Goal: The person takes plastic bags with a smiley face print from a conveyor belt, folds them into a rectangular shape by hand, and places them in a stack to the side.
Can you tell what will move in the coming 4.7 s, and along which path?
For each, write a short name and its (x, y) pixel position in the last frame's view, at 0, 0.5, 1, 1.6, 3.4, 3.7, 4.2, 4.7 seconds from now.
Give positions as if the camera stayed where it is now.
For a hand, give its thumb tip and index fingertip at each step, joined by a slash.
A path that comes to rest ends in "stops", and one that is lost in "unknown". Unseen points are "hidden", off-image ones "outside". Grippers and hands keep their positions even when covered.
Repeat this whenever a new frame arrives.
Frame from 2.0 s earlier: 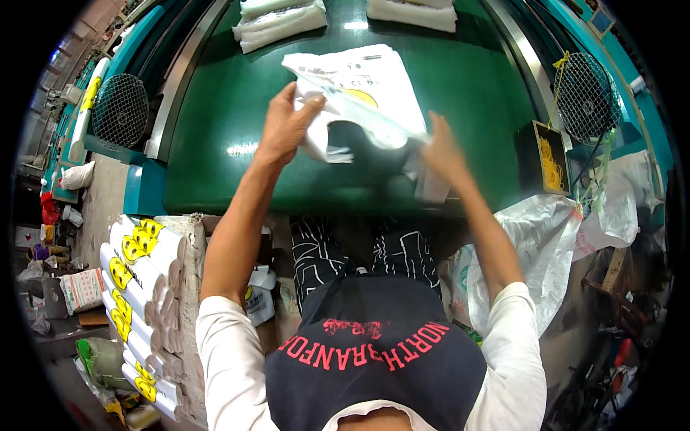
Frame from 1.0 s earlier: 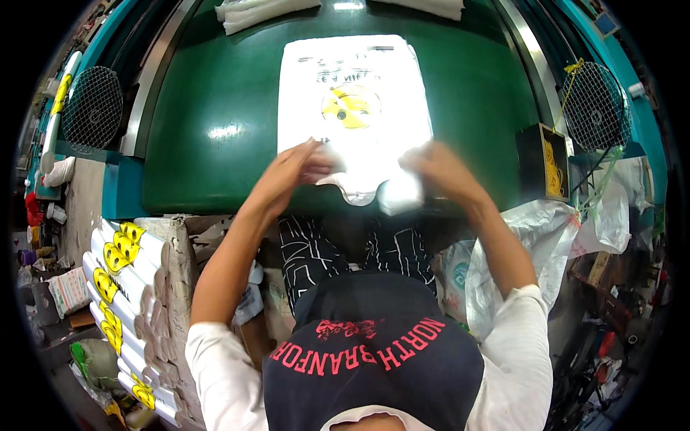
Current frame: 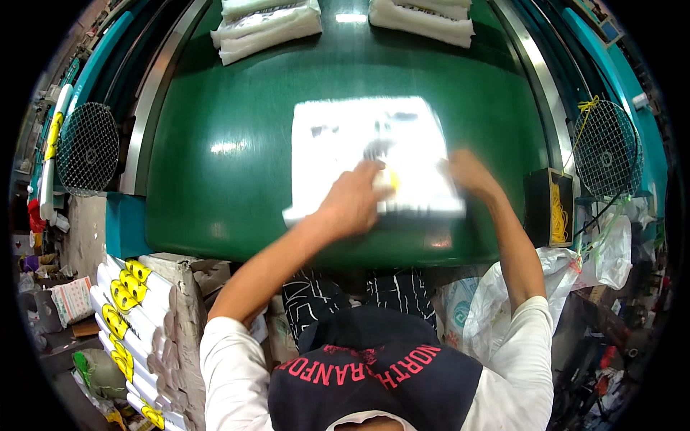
stack of white smiley-face plastic bags: (372, 162) (372, 199) (370, 207) (372, 209) (345, 115) (327, 130) (341, 125) (338, 120)
small bunch of smiley-face plastic bags: hidden hidden hidden hidden hidden hidden (255, 317) (272, 307)
left hand: (376, 214)/(393, 183) (371, 216)/(366, 186) (348, 254)/(359, 212) (341, 260)/(349, 218) (288, 150)/(285, 141) (299, 205)/(291, 193) (264, 322)/(265, 320) (251, 300)/(252, 303)
right hand: (433, 160)/(443, 166) (426, 192)/(426, 174) (420, 254)/(414, 211) (431, 221)/(440, 169) (407, 146)/(427, 108) (421, 141)/(433, 117) (448, 140)/(461, 114) (490, 156)/(501, 126)

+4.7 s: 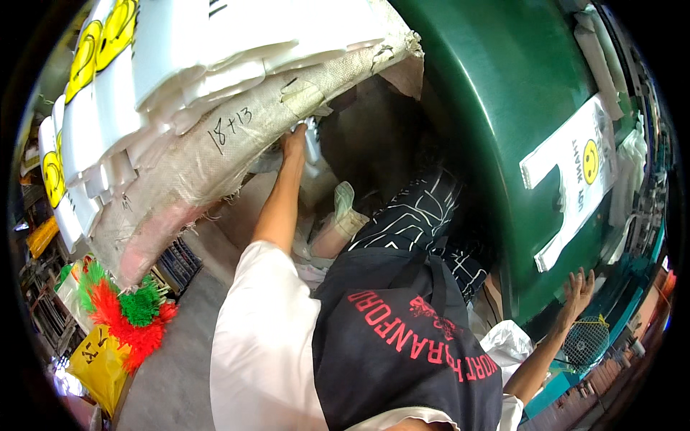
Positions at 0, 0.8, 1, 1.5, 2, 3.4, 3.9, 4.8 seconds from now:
stack of white smiley-face plastic bags: (582, 172) (582, 172) (582, 172) (582, 172) (582, 172) (590, 173) (590, 179) (583, 203)
small bunch of smiley-face plastic bags: (312, 149) (476, 232) (475, 253) (584, 254) (580, 253) hidden hidden hidden
left hand: (303, 122)/(292, 124) (448, 301)/(453, 289) (447, 310)/(451, 299) (544, 207)/(550, 156) (595, 219)/(595, 203) (534, 126)/(527, 89) (534, 130)/(529, 104) (531, 191)/(535, 179)
right hand: (581, 275)/(590, 268) (548, 211)/(502, 190) (493, 232)/(484, 191) (574, 292)/(597, 247) (583, 288)/(590, 268) (549, 211)/(558, 199) (534, 232)/(550, 212) (532, 258)/(535, 244)

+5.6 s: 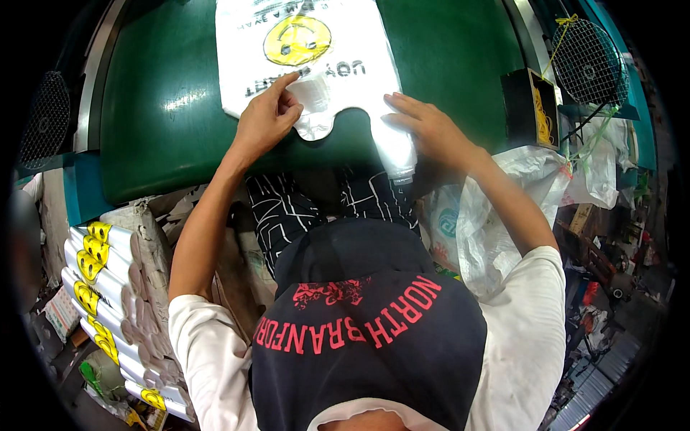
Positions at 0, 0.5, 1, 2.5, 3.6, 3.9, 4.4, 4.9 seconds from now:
stack of white smiley-face plastic bags: (302, 54) (305, 57) (305, 48) (330, 39) (306, 39) (301, 37) (291, 47) (296, 53)
single translucent smiley-face bag: hidden (306, 59) (352, 84) (486, 230) hidden hidden hidden hidden
left hand: (295, 109)/(294, 79) (304, 117)/(301, 77) (304, 136)/(307, 124) (309, 127)/(316, 97) (272, 91)/(246, 63) (254, 63)/(245, 41) (277, 113)/(259, 98) (243, 162)/(244, 141)
right hand: (414, 127)/(391, 115) (403, 180)/(400, 185) (447, 104)/(446, 115) (481, 234)/(485, 225) (378, 70)/(391, 54) (367, 70)/(370, 39) (361, 114)/(356, 75) (405, 145)/(395, 97)

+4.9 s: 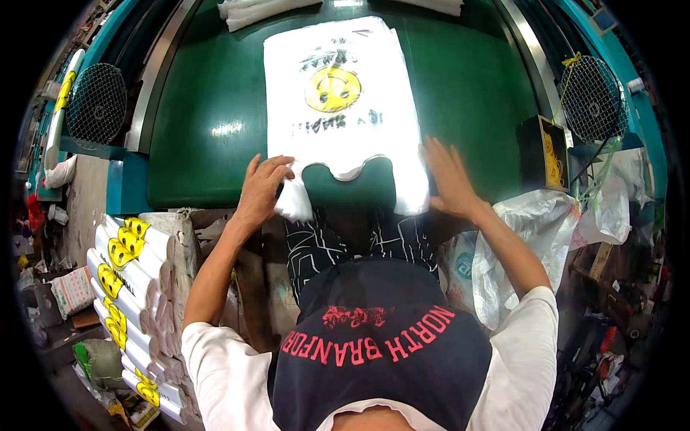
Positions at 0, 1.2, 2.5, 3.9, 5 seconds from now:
single translucent smiley-face bag: hidden hidden (485, 123) (519, 83) (519, 83)
left hand: (284, 192)/(288, 174) (297, 86)/(290, 66) (302, 88)/(295, 66) (294, 90)/(290, 68) unknown
right hand: (428, 191)/(420, 147) (395, 44)/(396, 47) (497, 168)/(506, 142) (397, 53)/(398, 52) (442, 140)/(443, 136)

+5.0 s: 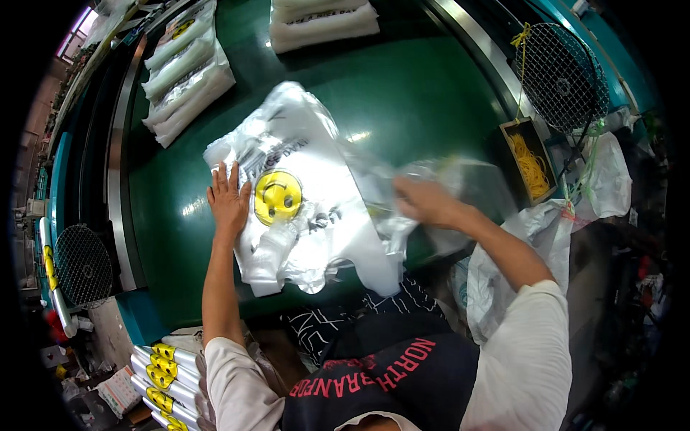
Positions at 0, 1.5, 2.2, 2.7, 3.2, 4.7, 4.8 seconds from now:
stack of white smiley-face plastic bags: hidden (289, 199) hidden hidden (281, 198) (290, 230) (292, 229)
single translucent smiley-face bag: (377, 199) (410, 216) (410, 216) (405, 250) (608, 238) hidden hidden
single translucent smiley-face bag: hidden (332, 174) (370, 154) (381, 192) (597, 211) hidden hidden
right hand: (401, 196)/(403, 189) (346, 151)/(355, 148) (400, 199)/(388, 150) (405, 221)/(394, 202) (603, 246)/(605, 235) (388, 271)/(370, 232) (385, 261)/(371, 220)

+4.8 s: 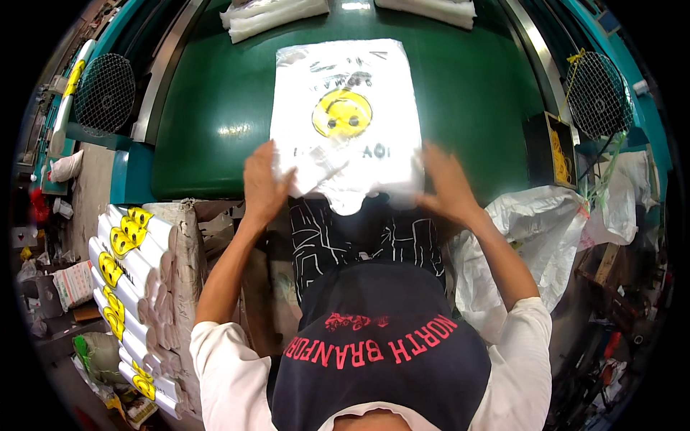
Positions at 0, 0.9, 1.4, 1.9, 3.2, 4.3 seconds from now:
stack of white smiley-face plastic bags: (345, 121) (353, 129) (353, 97) (359, 105) (373, 125) (374, 128)
left hand: (302, 169)/(274, 137) (287, 114)/(281, 97) (307, 141)/(286, 120) (311, 199)/(311, 175) (387, 180)/(400, 142) (368, 134)/(359, 107)
right hand: (414, 190)/(418, 143) (428, 93)/(430, 72) (415, 146)/(432, 115) (437, 178)/(444, 150) (426, 94)/(432, 103) (418, 109)/(429, 113)

